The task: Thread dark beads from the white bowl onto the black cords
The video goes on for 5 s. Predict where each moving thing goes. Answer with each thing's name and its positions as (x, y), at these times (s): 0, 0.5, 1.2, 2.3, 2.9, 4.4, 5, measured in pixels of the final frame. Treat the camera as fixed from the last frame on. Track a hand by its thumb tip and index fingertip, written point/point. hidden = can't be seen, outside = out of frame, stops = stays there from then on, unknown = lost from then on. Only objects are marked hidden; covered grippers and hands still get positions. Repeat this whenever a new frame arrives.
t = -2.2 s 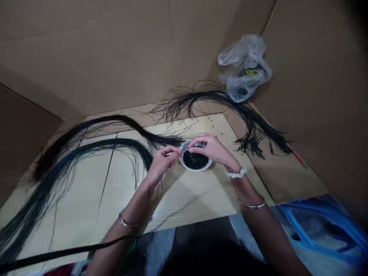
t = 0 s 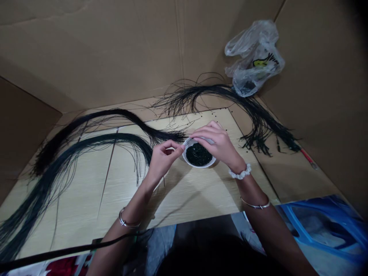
left hand: (188, 148)/(182, 152) (188, 148)/(183, 152) (187, 150)/(183, 152) (188, 150)/(184, 153) (188, 150)/(183, 153) (180, 146)/(184, 147) (184, 145)/(182, 147)
right hand: (194, 139)/(189, 138) (193, 142)/(188, 141) (193, 146)/(188, 141) (192, 145)/(190, 144) (192, 146)/(190, 145) (189, 141)/(188, 145) (188, 141)/(188, 141)

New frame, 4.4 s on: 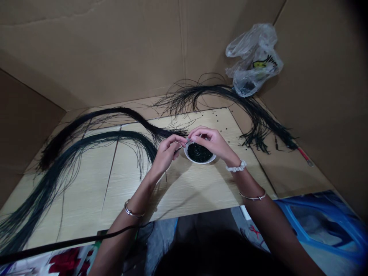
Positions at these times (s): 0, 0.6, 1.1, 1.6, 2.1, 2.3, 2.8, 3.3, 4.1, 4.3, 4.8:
small dark bead: hidden hidden hidden hidden hidden hidden (193, 145) (195, 135) stops
right hand: (191, 138)/(190, 142) (190, 138)/(189, 138) (189, 139)/(188, 138) (188, 139)/(188, 139) (198, 149)/(194, 145) (197, 149)/(194, 147) (193, 145)/(193, 145) (196, 135)/(193, 137) (197, 133)/(196, 134) stops

